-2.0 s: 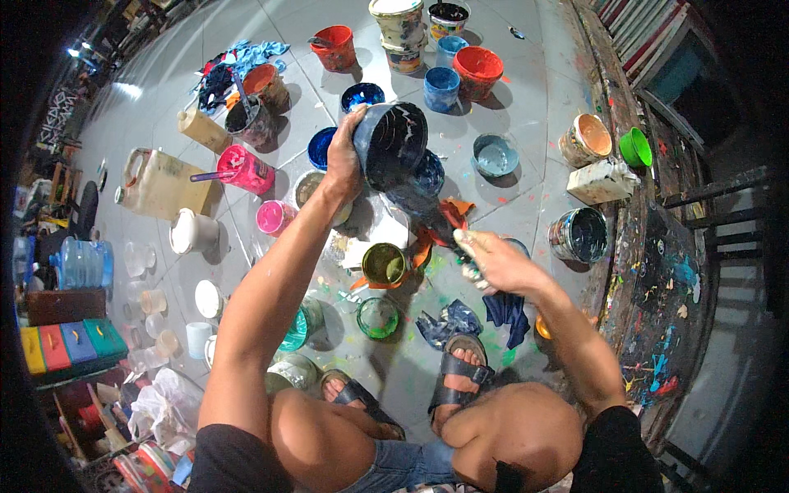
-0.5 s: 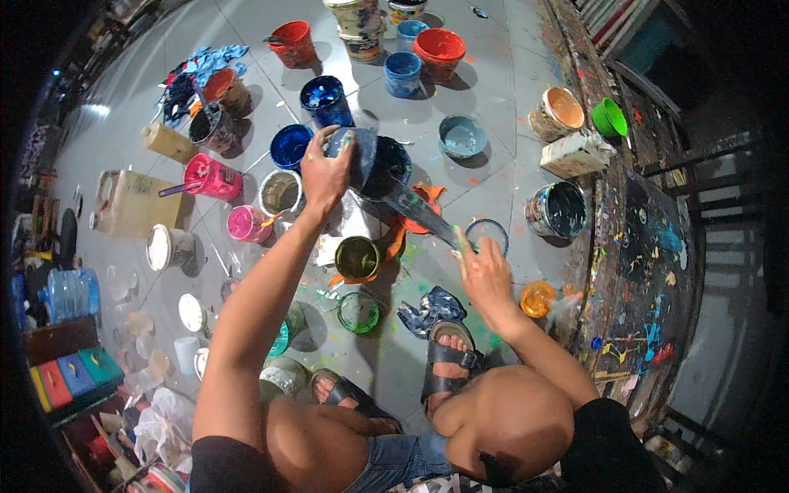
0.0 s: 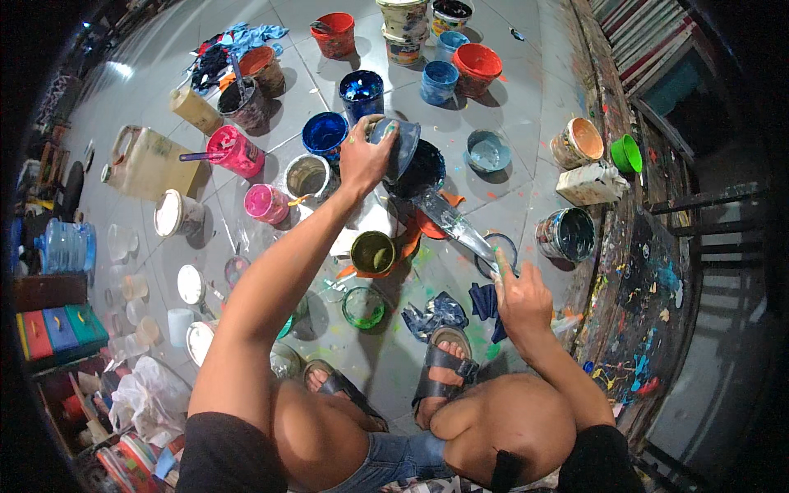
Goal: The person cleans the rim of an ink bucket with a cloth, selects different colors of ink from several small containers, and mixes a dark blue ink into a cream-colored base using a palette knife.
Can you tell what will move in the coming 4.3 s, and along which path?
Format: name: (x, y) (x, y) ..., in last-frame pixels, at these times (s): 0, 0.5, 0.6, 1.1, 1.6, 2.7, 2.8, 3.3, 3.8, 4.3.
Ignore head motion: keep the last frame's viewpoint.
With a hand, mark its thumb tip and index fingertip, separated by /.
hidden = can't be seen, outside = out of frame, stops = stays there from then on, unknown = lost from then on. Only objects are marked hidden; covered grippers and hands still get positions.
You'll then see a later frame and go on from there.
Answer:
small translucent tub of dark ink: (394, 148) (378, 125) (384, 121) (378, 161) (402, 190) (383, 145) (370, 147) (388, 151) (393, 156) (387, 140)
long ink-stained palette knife: (465, 233) (469, 217) (491, 208) (449, 188) (460, 148) (427, 207) (425, 211) (452, 213) (466, 226) (486, 201)
left hand: (396, 127)/(380, 119) (362, 101)/(369, 100) (350, 94)/(381, 96) (366, 128)/(396, 153) (389, 149)/(413, 172) (338, 118)/(357, 118) (330, 120)/(343, 118) (386, 128)/(371, 118) (392, 141)/(380, 122) (357, 114)/(382, 115)
right hand: (498, 283)/(502, 252) (524, 283)/(526, 250) (539, 274)/(538, 239) (561, 205)/(520, 173) (551, 152)/(533, 134) (450, 250)/(432, 277) (451, 247)/(433, 274) (473, 247)/(479, 228) (498, 270)/(503, 248) (536, 268)/(539, 236)

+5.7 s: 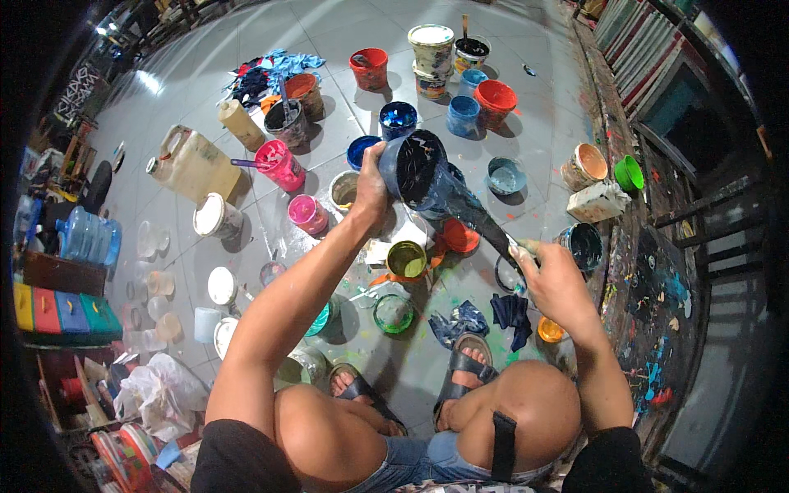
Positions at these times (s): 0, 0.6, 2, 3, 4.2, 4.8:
small translucent tub of dark ink: (411, 168) (428, 175) (424, 179) (419, 173) (263, 318) (220, 414)
long ink-stained palette knife: (481, 219) (471, 213) (495, 235) (500, 255) (264, 310) (213, 377)
left hand: (378, 142)/(409, 145) (402, 140)/(437, 148) (427, 164)/(411, 153) (420, 158)/(403, 150) (222, 305)/(247, 290) (215, 414)/(212, 392)
right hand: (513, 251)/(512, 256) (507, 239)/(504, 235) (531, 281)/(531, 262) (529, 289)/(526, 287) (314, 293)/(243, 246) (207, 336)/(192, 295)

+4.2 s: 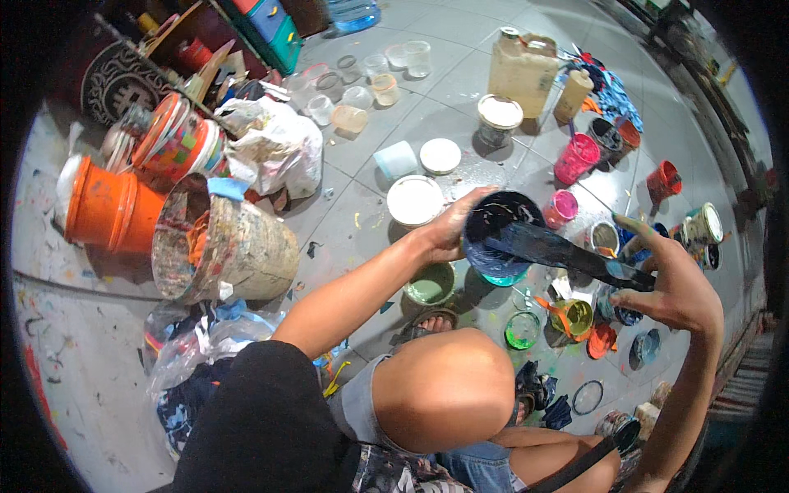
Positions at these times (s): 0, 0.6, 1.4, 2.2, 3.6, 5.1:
small translucent tub of dark ink: (503, 235) (358, 234) (375, 219) (523, 188) (516, 176) (490, 211)
long ink-stained palette knife: (570, 256) (428, 217) (464, 210) (568, 244) (626, 363) (647, 322)
left hand: (493, 187)/(515, 204) (354, 230)/(374, 213) (340, 198)/(380, 187) (509, 146)/(544, 164) (489, 146)/(512, 155) (473, 176)/(510, 192)
right hand: (623, 301)/(623, 220) (515, 207)/(517, 161) (534, 206)/(544, 194) (593, 301)/(598, 293) (614, 398)/(622, 397) (661, 389)/(670, 376)

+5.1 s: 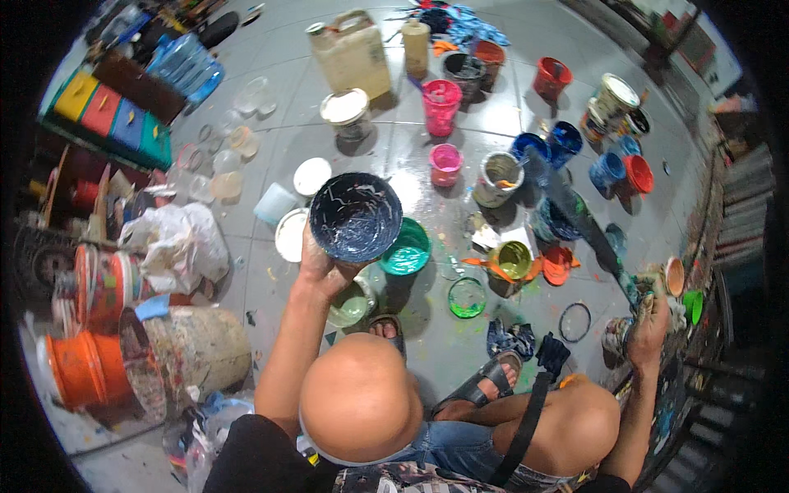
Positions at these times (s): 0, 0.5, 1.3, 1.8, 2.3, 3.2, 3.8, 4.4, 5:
small translucent tub of dark ink: (355, 218) (228, 298) (281, 312) (281, 312) hidden hidden hidden hidden hidden
long ink-stained palette knife: (592, 234) (602, 217) (657, 255) (646, 258) (615, 276) (606, 294) (666, 270) (665, 296) (628, 311)
paint-splattered bucket of dark blue ink: (556, 219) (556, 219) (556, 219) (556, 219) (556, 220) (584, 253) (610, 256) (616, 251) (619, 250)
left hand: (319, 196)/(362, 191) (191, 294)/(220, 274) (234, 308)/(225, 309) (515, 244)/(510, 228) (544, 247)/(525, 205) (587, 216)/(582, 224) (589, 220)/(602, 236) (594, 212)/(607, 211) (582, 204)/(610, 204)
right hand: (642, 297)/(647, 277) (617, 293)/(632, 274) (655, 322)/(649, 322) (653, 324)/(650, 324) (626, 320)/(625, 323) (619, 323)/(620, 327) (700, 313)/(705, 292) (684, 332)/(692, 343) (649, 336)/(632, 386)

